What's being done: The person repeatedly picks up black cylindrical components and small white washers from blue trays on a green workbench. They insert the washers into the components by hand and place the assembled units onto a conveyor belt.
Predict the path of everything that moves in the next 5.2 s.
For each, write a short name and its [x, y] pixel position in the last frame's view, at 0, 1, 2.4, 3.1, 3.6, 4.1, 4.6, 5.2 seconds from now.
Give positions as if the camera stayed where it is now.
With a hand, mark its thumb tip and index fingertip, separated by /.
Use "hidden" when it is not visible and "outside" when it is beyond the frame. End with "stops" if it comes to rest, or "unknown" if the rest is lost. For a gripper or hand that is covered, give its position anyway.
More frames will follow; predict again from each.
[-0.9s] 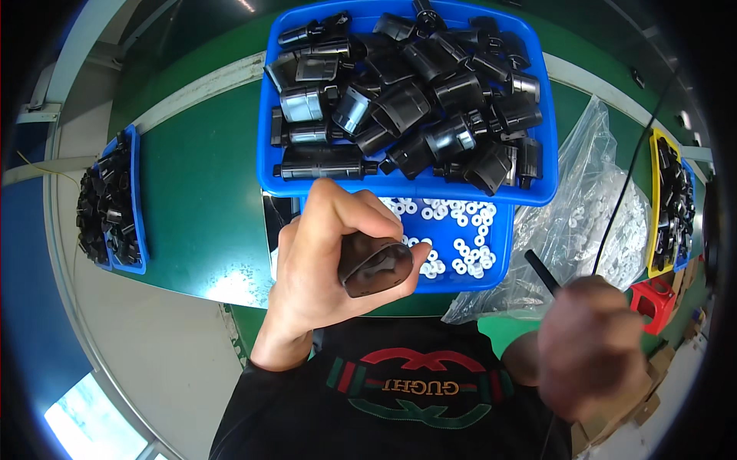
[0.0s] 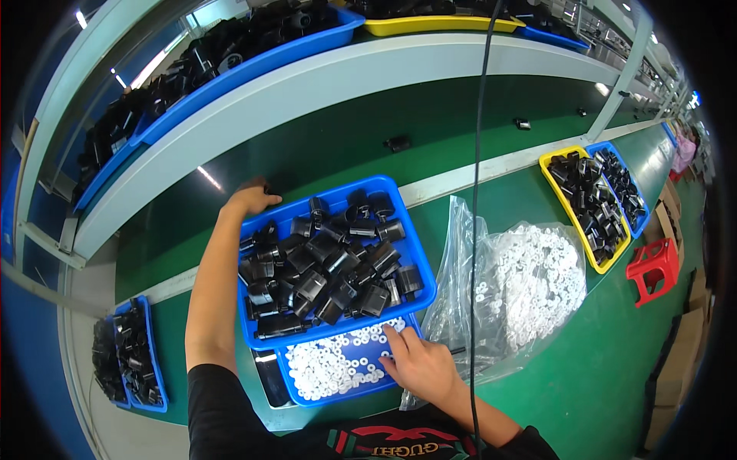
black plastic component: [261, 187] [401, 149] stops
black plastic component: [318, 210] [297, 239] [329, 365] [338, 374] [318, 380] [327, 375] [319, 368] [271, 362]
black rod tool: [456, 351] hidden [374, 375] [366, 365] [359, 358] [323, 362] [372, 345] [419, 325]
left hand: [280, 198]/[265, 192] [313, 253]/[307, 227] [355, 388]/[320, 343] [332, 396]/[301, 365] [340, 375]/[331, 361] [352, 395]/[355, 367] [351, 388]/[351, 363] [307, 374]/[302, 354]
right hand: [388, 359]/[392, 334] [383, 360]/[376, 352] [338, 393]/[333, 343] [355, 392]/[330, 354] [373, 406]/[382, 408] [341, 418]/[354, 410] [338, 402]/[370, 397] [392, 359]/[381, 352]

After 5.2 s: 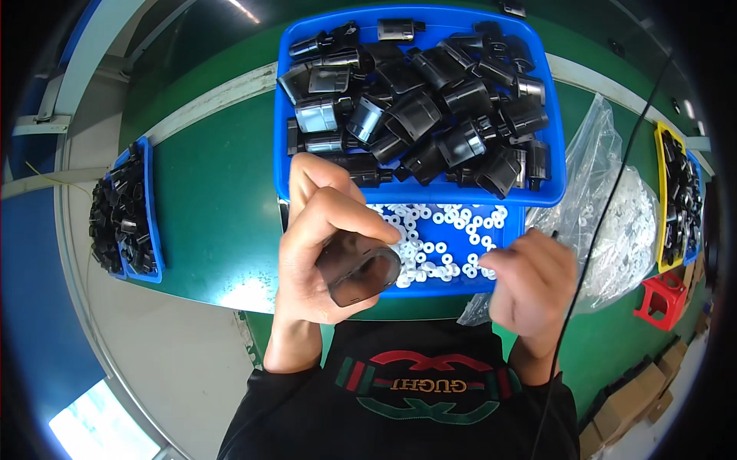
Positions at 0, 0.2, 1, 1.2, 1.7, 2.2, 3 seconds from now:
black plastic component: [358, 268] [357, 245] outside outside outside outside hidden
black plastic component: [398, 30] [398, 30] [398, 30] [398, 30] [406, 30] [352, 66] [442, 268]
black rod tool: [554, 236] [546, 239] [526, 248] [522, 244] [530, 248] [539, 248] [516, 325]
left hand: [375, 262]/[390, 235] [362, 242]/[372, 213] [348, 6]/[335, 6] outside [384, 46]/[388, 21] [366, 109]/[376, 50] [432, 301]/[435, 252]
right hand: [497, 266]/[494, 254] [483, 249]/[479, 227] [455, 232]/[461, 220] [450, 230]/[456, 218] [458, 235]/[467, 221] [463, 238]/[469, 228] [454, 308]/[467, 273]

